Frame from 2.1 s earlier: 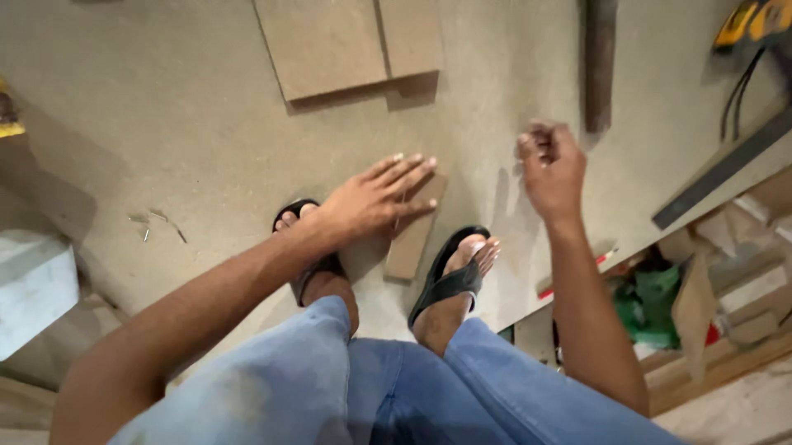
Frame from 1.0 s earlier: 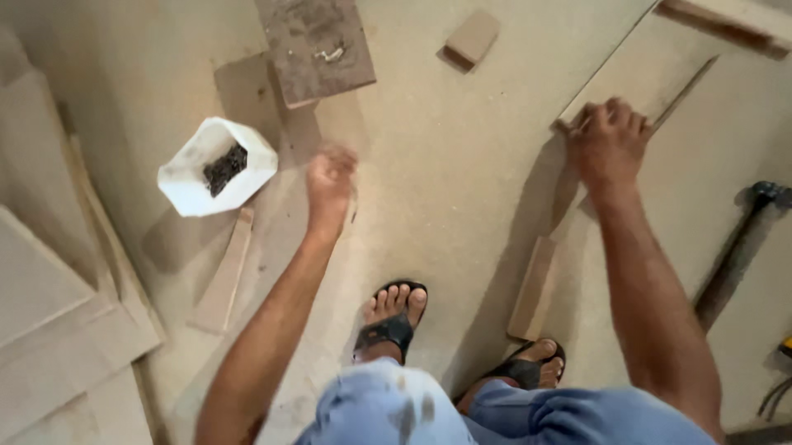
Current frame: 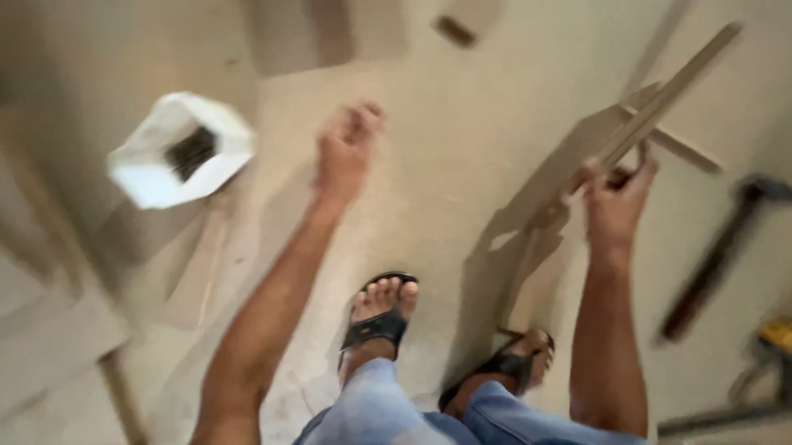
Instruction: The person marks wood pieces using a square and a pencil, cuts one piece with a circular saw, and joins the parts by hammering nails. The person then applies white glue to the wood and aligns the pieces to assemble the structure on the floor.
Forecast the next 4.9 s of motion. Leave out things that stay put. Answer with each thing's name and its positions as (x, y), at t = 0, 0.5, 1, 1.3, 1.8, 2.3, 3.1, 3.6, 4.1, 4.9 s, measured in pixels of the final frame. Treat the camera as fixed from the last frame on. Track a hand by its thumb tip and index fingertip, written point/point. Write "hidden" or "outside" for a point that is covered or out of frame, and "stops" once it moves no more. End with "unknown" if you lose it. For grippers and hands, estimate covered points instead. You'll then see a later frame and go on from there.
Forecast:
ball-peen hammer: (718, 257) (718, 257) (718, 257) (718, 257) (718, 257) (762, 265) (642, 167) (604, 130) (597, 144) (608, 115)
long wooden strip: (662, 105) (532, 106) stops
handful of nails: hidden hidden (247, 113) (253, 105) (422, 106) stops
steel nail: hidden hidden hidden hidden hidden (386, 117) (504, 51) outside outside outside
left hand: (374, 110)/(379, 109) (237, 112)/(241, 109) (251, 118)/(245, 107) (259, 115)/(259, 103) (342, 114)/(337, 113) (381, 112)/(385, 105) (409, 122)/(410, 113) (554, 21)/(559, 10) (566, 6)/(552, 9) (566, 3)/outside
right hand: (596, 166)/(647, 144) (551, 170)/(586, 144) (620, 208)/(647, 187) (621, 210)/(643, 189) (757, 243)/(775, 233) (766, 249)/(785, 250) (618, 181)/(638, 180) (612, 124)/(620, 123) (611, 127)/(616, 123) (619, 124)/(652, 85)

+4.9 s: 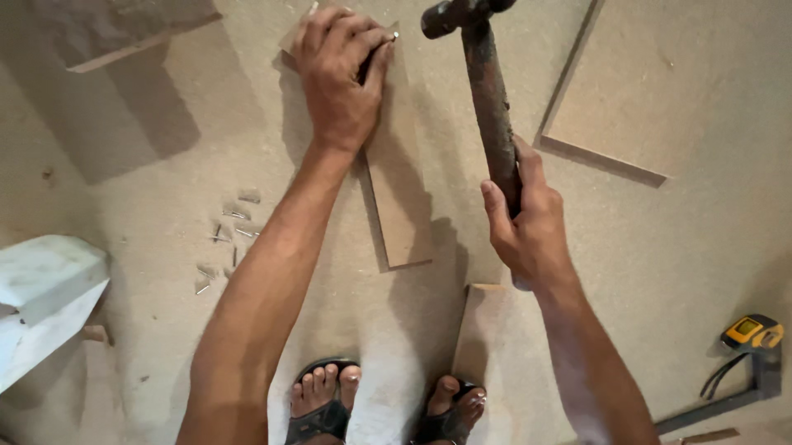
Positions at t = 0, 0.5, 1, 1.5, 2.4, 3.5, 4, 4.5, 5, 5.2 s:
ball-peen hammer: (494, 130) (462, 103) (492, 104) (476, 87) (389, 316) (519, 312) (552, 310) (532, 314) (494, 304) (518, 320)
steel nail: hidden hidden hidden hidden hidden (367, 197) (421, 174) (420, 167) (425, 174) (430, 173)
left hand: (391, 44)/(385, 35) (389, 38)/(385, 28) (385, 53)/(376, 31) (428, 160)/(424, 124) (398, 183)/(407, 166) (372, 203)/(366, 192) (421, 180)/(419, 174) (419, 173)/(418, 166) (425, 180)/(422, 170) (432, 186)/(425, 162)
right hand: (485, 182)/(509, 133) (473, 166)/(493, 135) (480, 161)/(505, 134) (473, 135)/(494, 121) (485, 144)/(487, 146) (502, 176)/(500, 181) (505, 243)/(509, 242) (501, 288)/(521, 268) (489, 285)/(507, 271) (501, 296)/(521, 279)

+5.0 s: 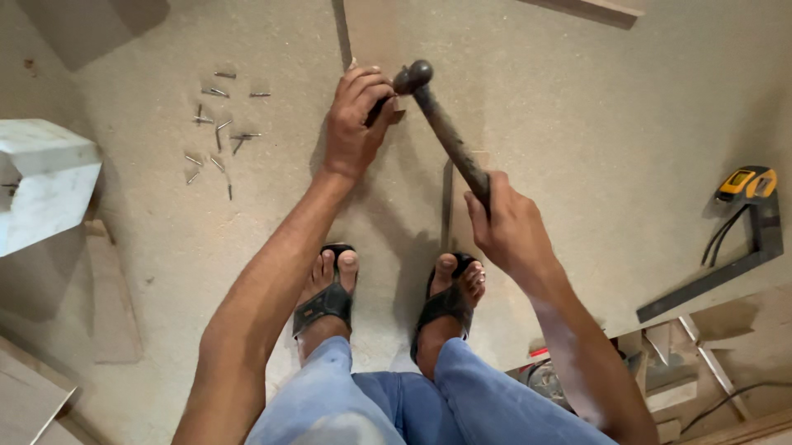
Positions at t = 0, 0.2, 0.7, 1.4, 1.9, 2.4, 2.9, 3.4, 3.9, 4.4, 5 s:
ball-peen hammer: (450, 142) (465, 132) (466, 129) (478, 107) (470, 102) (472, 101) (470, 104) (473, 102) (471, 109) (473, 106) (431, 136)
steel nail: (395, 96) (399, 94) (395, 114) stops
steel nail: hidden hidden hidden hidden hidden hidden (194, 125) (177, 117) (370, 96) (374, 95) (372, 87)
left hand: (396, 102)/(391, 90) (403, 108)/(392, 79) (412, 118)/(374, 54) (403, 117)/(386, 89) (233, 125)/(231, 120) (191, 129)/(191, 108) (187, 121)/(183, 118) (178, 114)/(179, 103) (374, 99)/(369, 90) stops
right hand: (468, 195)/(484, 178) (479, 200)/(497, 180) (473, 206)/(489, 193) (462, 151)/(470, 153) (456, 127)/(458, 139) (458, 124)/(460, 133) (457, 125)/(458, 135) (459, 122)/(460, 135) (457, 121)/(460, 133) (455, 121)/(458, 121) (456, 190)/(467, 167)

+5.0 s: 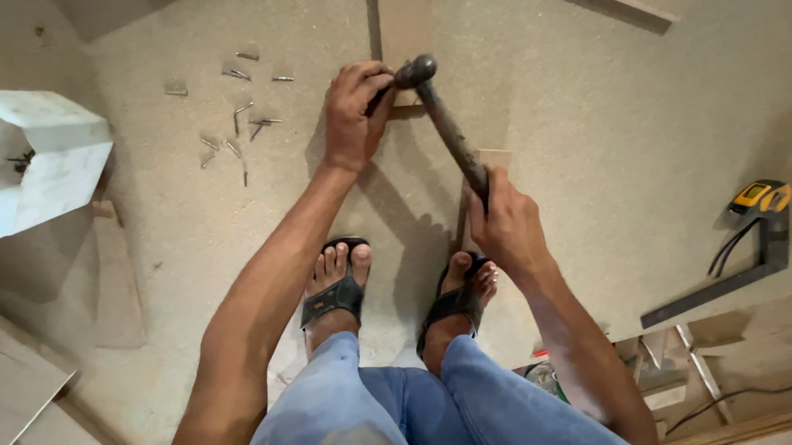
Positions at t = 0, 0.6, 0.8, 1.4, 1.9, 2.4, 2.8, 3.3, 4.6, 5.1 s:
ball-peen hammer: (450, 136) (444, 123) (612, 240) (494, 103) (480, 93) (485, 85) (492, 73) (491, 66) (487, 56) outside
steel nail: (394, 82) (375, 133) stops
steel nail: hidden hidden hidden hidden (215, 102) (269, 52) outside outside outside outside
left hand: (397, 90)/(390, 81) (412, 109)/(365, 37) (411, 109)/(363, 36) (411, 131)/(386, 101) (230, 100)/(230, 95) (276, 50)/(280, 39) outside outside outside outside
right hand: (470, 192)/(484, 170) (463, 184)/(476, 170) (494, 215)/(498, 216) (472, 139)/(475, 148) (464, 115)/(468, 125) (471, 105)/(472, 116) (474, 102)/(473, 113) (473, 95)/(474, 105) (472, 90)/(473, 89) (458, 52)/(478, 28)

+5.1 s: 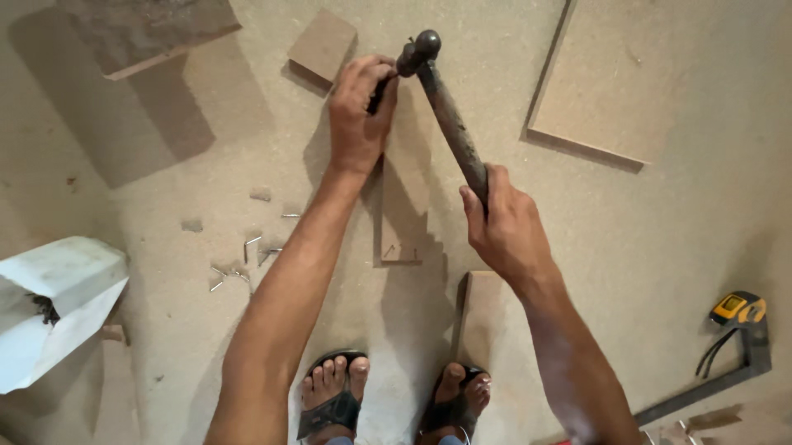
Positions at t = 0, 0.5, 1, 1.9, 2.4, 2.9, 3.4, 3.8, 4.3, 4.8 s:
ball-peen hammer: (454, 130) (447, 124) (449, 117) (503, 164) (491, 169) (486, 173) (488, 175) (489, 176) (478, 193) (453, 196)
steel nail: (396, 72) (383, 80) stops
steel nail: hidden hidden hidden hidden hidden (282, 165) (386, 146) (384, 141) stops
left hand: (399, 82)/(394, 71) (422, 107)/(363, 38) (419, 105)/(366, 40) (324, 143)/(318, 122) (225, 197)/(223, 187) (282, 170)/(279, 159) (385, 150)/(378, 146) (385, 146)/(380, 141) stops
right hand: (463, 188)/(482, 169) (464, 180)/(484, 168) (457, 175)/(477, 168) (475, 195)/(482, 207) (478, 177)/(474, 188) (475, 175)/(472, 187) (473, 177)/(470, 190) (477, 177)/(471, 184) (470, 249)/(490, 229) (456, 263)/(475, 243)

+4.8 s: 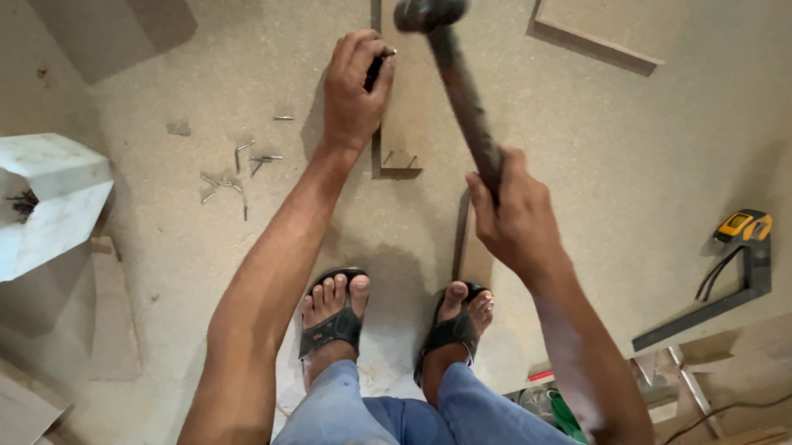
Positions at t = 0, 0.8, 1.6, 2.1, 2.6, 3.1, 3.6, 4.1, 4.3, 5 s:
ball-peen hammer: (468, 105) (477, 85) (500, 101) (497, 94) (492, 95) (494, 93) (495, 100) (497, 105) (496, 103) (486, 86)
steel nail: hidden hidden hidden hidden hidden (232, 161) (385, 71) (415, 43) stops
left hand: (393, 57)/(386, 49) (423, 91)/(357, 11) (302, 84)/(302, 61) (212, 107)/(213, 101) (188, 94)/(195, 88) (234, 171)/(234, 159) (383, 75)/(376, 69) (414, 48)/(408, 39) (414, 48)/(408, 38) (416, 57)/(409, 31)
right hand: (470, 176)/(490, 154) (482, 168)/(501, 156) (480, 125)/(482, 138) (487, 110)/(483, 119) (483, 113)/(480, 122) (484, 111)/(482, 120) (481, 114)/(479, 126) (481, 111)/(480, 124) (482, 112)/(479, 119) (481, 153)/(500, 146)

